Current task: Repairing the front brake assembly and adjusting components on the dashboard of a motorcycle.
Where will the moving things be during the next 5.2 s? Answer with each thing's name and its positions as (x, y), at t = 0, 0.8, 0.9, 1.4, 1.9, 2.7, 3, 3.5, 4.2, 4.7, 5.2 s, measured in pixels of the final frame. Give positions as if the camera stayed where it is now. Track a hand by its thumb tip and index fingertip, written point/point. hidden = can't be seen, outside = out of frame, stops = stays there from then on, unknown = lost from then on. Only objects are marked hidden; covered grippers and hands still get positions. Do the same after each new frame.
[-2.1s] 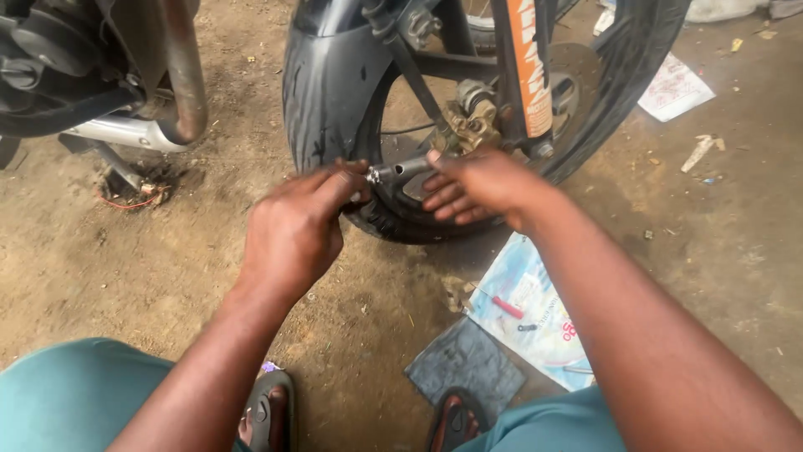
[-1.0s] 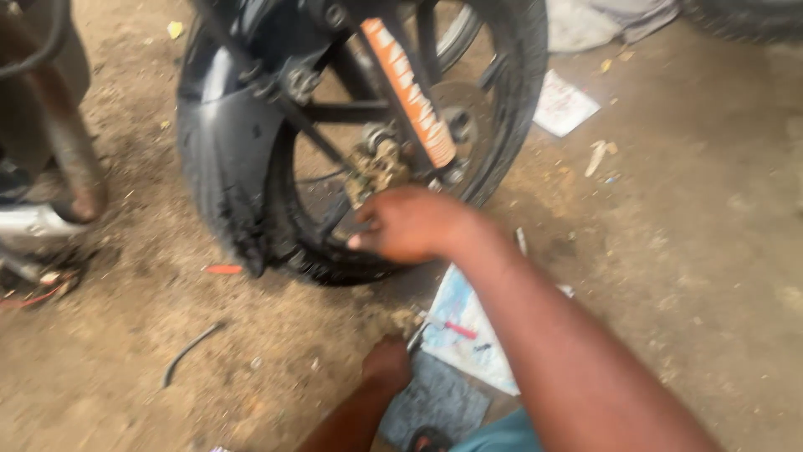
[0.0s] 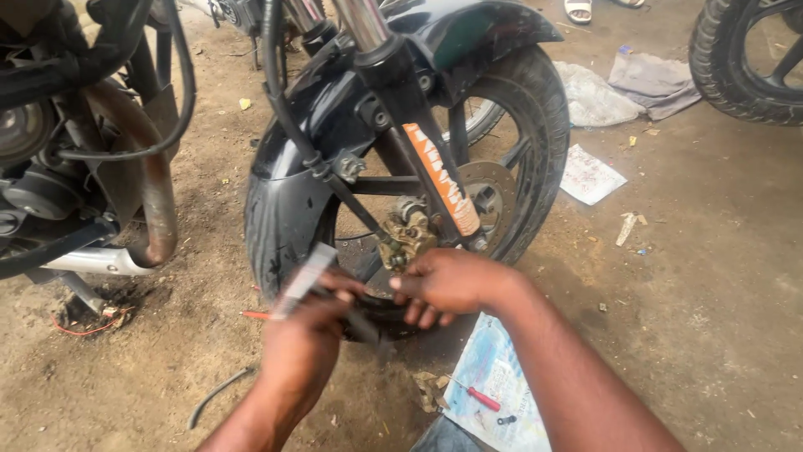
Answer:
T-handle socket wrench: (329, 305) (354, 268) (353, 270) (340, 270) (349, 274) (349, 271) stops
left hand: (352, 305)/(344, 293) (317, 261)/(332, 261) (306, 269)/(326, 266) (296, 290)/(316, 266) (301, 296)/(320, 306) (304, 293)/(293, 272) (312, 286)/(318, 295) (301, 291)/(311, 277) (290, 275)/(304, 294) (289, 273)/(279, 267) (293, 274)/(316, 274)
right hand: (392, 280)/(405, 301) (394, 295)/(407, 303) (398, 292)/(412, 301) (410, 279)/(423, 286) (396, 249)/(417, 270) (411, 270)/(419, 273) (422, 277)/(415, 270) (422, 278)/(413, 271) (435, 282)/(438, 284) (430, 283)/(452, 296) (426, 283)/(434, 287)

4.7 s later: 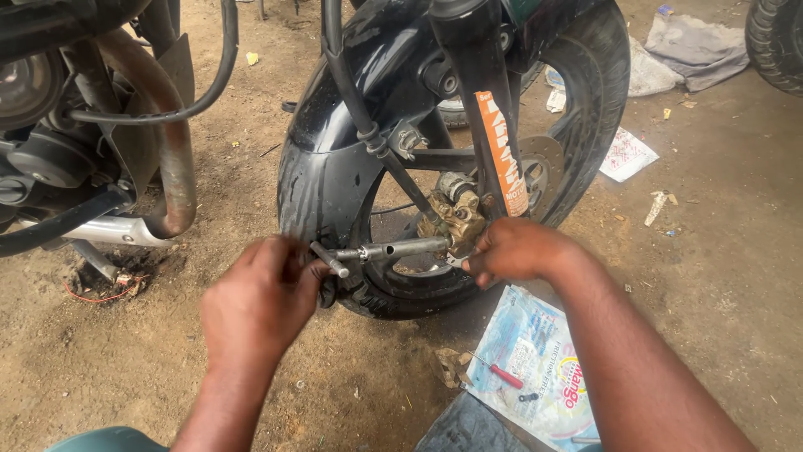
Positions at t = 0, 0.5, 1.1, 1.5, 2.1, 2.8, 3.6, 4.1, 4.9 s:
left hand: (317, 256)/(306, 249) (323, 259)/(346, 258) (316, 271)/(311, 274) (330, 267)/(347, 271) (325, 268)/(333, 277) (331, 266)/(341, 256) (337, 261)/(348, 260) (341, 268)/(341, 259) (330, 246)/(346, 262)
right hand: (463, 268)/(485, 282) (460, 269)/(466, 272) (458, 270)/(463, 272) (455, 270)/(463, 271) (455, 274)/(461, 272) stops

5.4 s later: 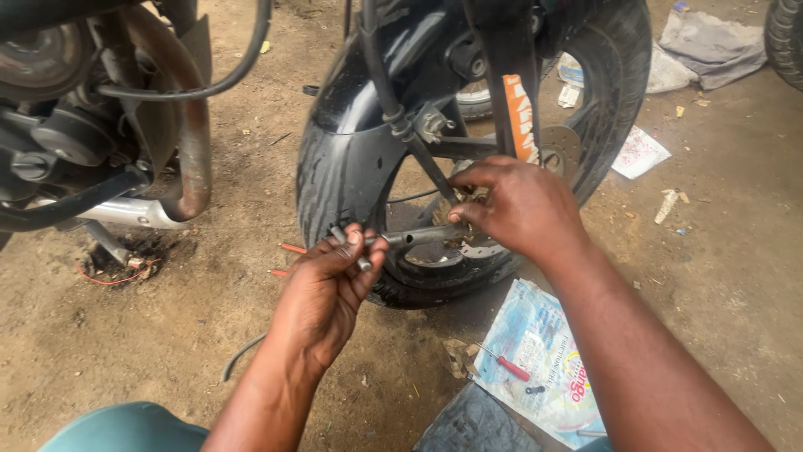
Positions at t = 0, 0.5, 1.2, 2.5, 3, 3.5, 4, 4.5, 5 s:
T-handle socket wrench: (403, 239) (402, 245) (407, 241) (346, 236) (384, 240) (401, 237) (398, 241) (396, 238) (386, 241)
black front brake hose: (408, 136) (408, 136) (408, 136) (407, 133) (431, 125) (419, 110) (423, 97) (477, 91) (423, 113)
left hand: (350, 234)/(359, 236) (366, 263)/(365, 242) (385, 235)/(354, 236) (394, 237)/(357, 245) (378, 227)/(352, 233) (381, 222)/(365, 222) (376, 223)/(360, 223) (370, 219)/(358, 220) (366, 218)/(352, 220)
right hand: (450, 221)/(457, 193) (452, 218)/(461, 193) (449, 213)/(462, 197) (418, 163)/(416, 168) (441, 150)/(435, 183) (436, 138)/(462, 108) (429, 120)/(454, 107) (481, 117)/(503, 109) (432, 130)/(455, 121)

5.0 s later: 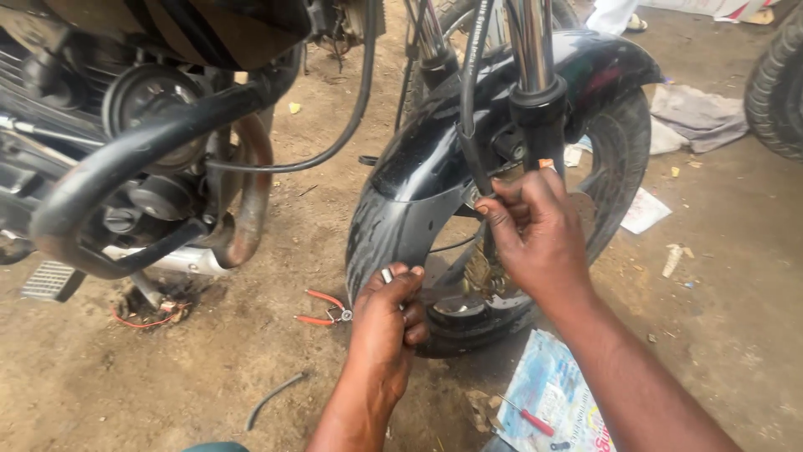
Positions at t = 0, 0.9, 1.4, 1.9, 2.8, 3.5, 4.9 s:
T-handle socket wrench: (434, 294) (463, 300) (470, 298) (467, 299) (462, 303) (414, 324) (453, 311)
left hand: (416, 272)/(403, 273) (423, 292)/(387, 298) (424, 292)/(390, 301) (402, 280)/(394, 301) (401, 282)/(406, 286) (386, 282)/(402, 287) (423, 311)/(393, 269)
right hand: (482, 199)/(501, 192) (527, 260)/(535, 253) (528, 259)/(535, 251) (527, 257)/(534, 249) (520, 257)/(528, 249) (405, 334)/(401, 266) (380, 293)/(384, 299)

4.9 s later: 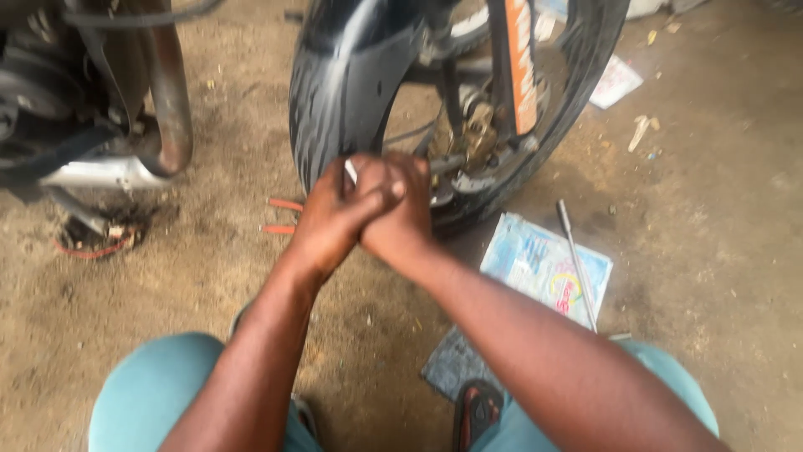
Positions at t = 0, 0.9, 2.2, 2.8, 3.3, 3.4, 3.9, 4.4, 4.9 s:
T-handle socket wrench: (429, 167) (434, 152) (422, 145) (348, 154) (377, 229) (389, 264) (340, 343) stops
blue-grey rag: (457, 364) (457, 364) (457, 364) (457, 364) (457, 364) (457, 364) (457, 364) (454, 313) (337, 225)
left hand: (398, 190)/(362, 157) (390, 182)/(371, 165) (399, 200)/(361, 162) (398, 203)/(359, 161) (397, 208)/(363, 178) (393, 218)/(350, 183) (402, 280)/(379, 223) (400, 311)/(384, 258) (330, 227)/(352, 235)
right hand: (350, 182)/(355, 190) (347, 203)/(350, 188) (345, 180)/(353, 184) (338, 185)/(345, 179) (362, 250)/(356, 246) (379, 281)/(376, 287) (493, 314)/(495, 319) (464, 331)/(470, 327) (347, 264)/(344, 232)

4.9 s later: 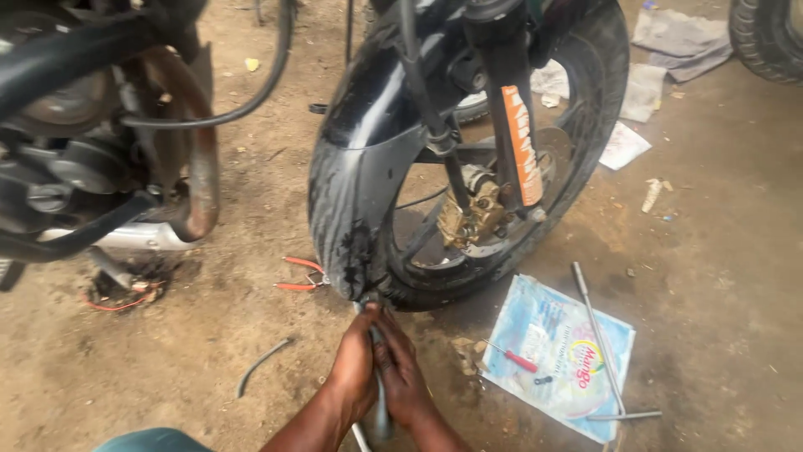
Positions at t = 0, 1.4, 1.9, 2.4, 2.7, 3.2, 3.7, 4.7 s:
blue-grey rag: (378, 364) hidden hidden (539, 342) (549, 341) (568, 340) (590, 340) (590, 340)
small red-handled screwdriver: (517, 359) hidden hidden (585, 363) (726, 280) (667, 361) (714, 328) outside

